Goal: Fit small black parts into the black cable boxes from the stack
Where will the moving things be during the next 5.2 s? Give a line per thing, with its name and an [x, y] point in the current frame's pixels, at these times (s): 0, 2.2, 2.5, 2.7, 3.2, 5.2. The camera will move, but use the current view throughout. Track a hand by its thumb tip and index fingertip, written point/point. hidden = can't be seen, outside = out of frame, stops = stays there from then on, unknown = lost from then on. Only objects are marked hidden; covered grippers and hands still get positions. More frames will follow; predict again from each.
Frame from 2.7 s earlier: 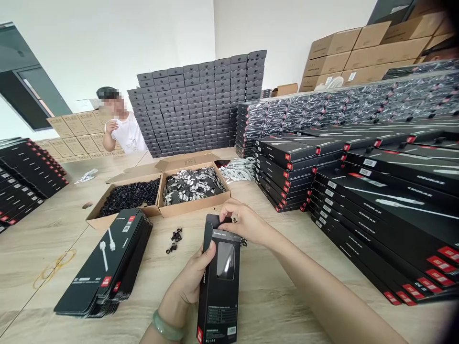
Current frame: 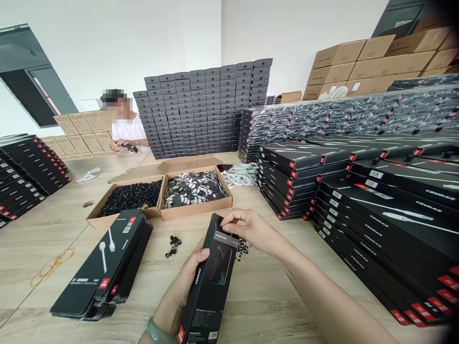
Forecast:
black cable box: [210, 285] [408, 211] stops
black cable box: [100, 260] hidden [186, 243] [224, 273] [231, 286] [219, 318]
right hand: [223, 225]/[224, 229] [286, 277]/[270, 275] [247, 251]/[245, 227] [251, 232]/[248, 224] unknown

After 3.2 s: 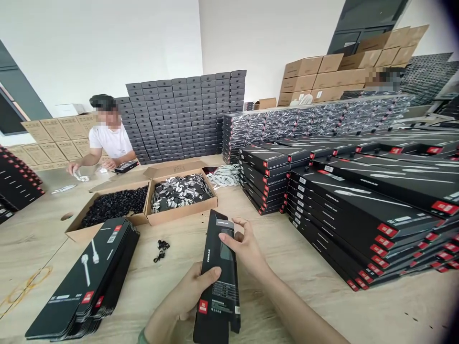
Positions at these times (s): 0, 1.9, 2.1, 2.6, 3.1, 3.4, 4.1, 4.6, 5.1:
black cable box: [217, 279] [207, 308] [222, 296] [222, 288] [223, 291] [219, 295] [219, 299] [218, 304] [218, 304]
left hand: [223, 266]/[224, 271] [201, 263]/[211, 243] [215, 262]/[215, 239] [207, 250]/[205, 239] [210, 250]/[212, 245] [213, 252]/[212, 247] [216, 255]/[212, 248] [219, 259]/[213, 248] [222, 261]/[215, 250]

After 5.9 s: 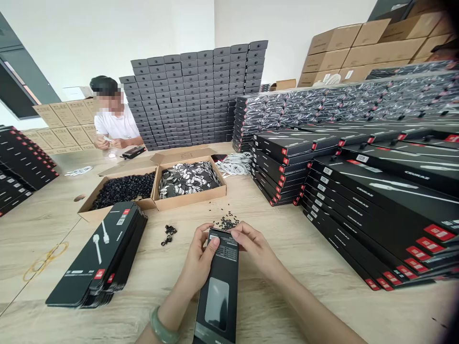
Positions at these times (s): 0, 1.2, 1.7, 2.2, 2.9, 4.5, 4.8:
black cable box: [219, 289] [216, 291] [217, 292] [214, 259] [215, 290] [209, 274] [198, 264]
left hand: [217, 236]/[215, 225] [217, 236]/[219, 231] [211, 232]/[209, 233] unknown
right hand: [230, 230]/[233, 239] [229, 244]/[219, 233] [222, 241]/[217, 232] [242, 251]/[240, 241] [240, 231]/[233, 228] unknown

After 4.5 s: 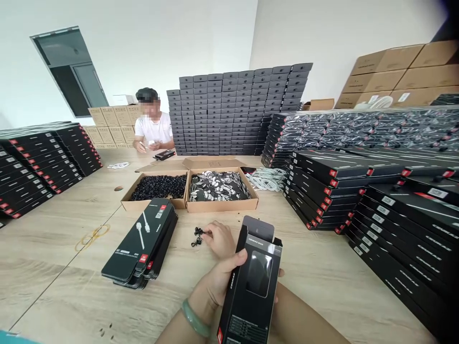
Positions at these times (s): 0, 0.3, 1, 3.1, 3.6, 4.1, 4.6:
black cable box: [250, 287] [239, 274] [238, 276] outside stops
black cable box: [137, 237] [137, 237] [137, 237] hidden [265, 284] [273, 282] [265, 282]
left hand: [244, 248]/[277, 267] [236, 236]/[250, 235] [248, 246]/[243, 225] unknown

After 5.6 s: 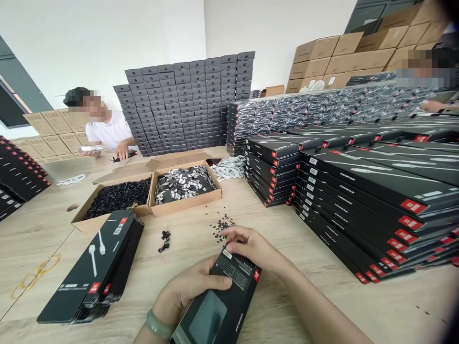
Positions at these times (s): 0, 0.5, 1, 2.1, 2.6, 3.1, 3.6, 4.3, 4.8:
black cable box: [219, 298] [223, 277] [224, 282] [225, 289] [222, 289] [217, 294] [217, 294] [217, 274] [213, 291]
left hand: [230, 279]/[236, 259] [215, 239]/[208, 225] [217, 240]/[215, 238] [227, 249]/[217, 239] [222, 245]/[216, 234] [224, 249]/[220, 234] [225, 250]/[222, 238] [191, 226]/[188, 226] [216, 274]/[234, 270]
right hand: [228, 244]/[222, 235] [226, 231]/[219, 226] [227, 229]/[223, 239] [229, 238]/[221, 236] [227, 241]/[218, 238] [225, 237]/[232, 254] [227, 238]/[224, 253] [220, 247]/[215, 225] [231, 260]/[220, 231]

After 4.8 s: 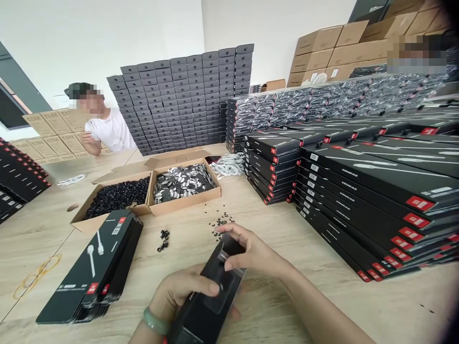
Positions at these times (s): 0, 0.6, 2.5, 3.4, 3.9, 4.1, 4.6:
black cable box: [210, 291] [212, 287] [209, 292] [205, 283] [206, 275] [205, 276] [204, 280]
small black plastic part: hidden hidden [178, 237] [189, 222] [224, 219] [222, 222] [225, 223]
left hand: [213, 274]/[232, 270] [215, 255]/[233, 273] [209, 254]/[236, 278] [201, 245]/[231, 260] [209, 239]/[212, 221] [211, 243]/[216, 224] [219, 256]/[223, 229]
right hand: [228, 260]/[218, 230] [229, 231]/[227, 224] [179, 234]/[177, 237] [192, 220]/[189, 219] [225, 219]/[228, 216] [224, 224]/[230, 222] [229, 232]/[230, 227]

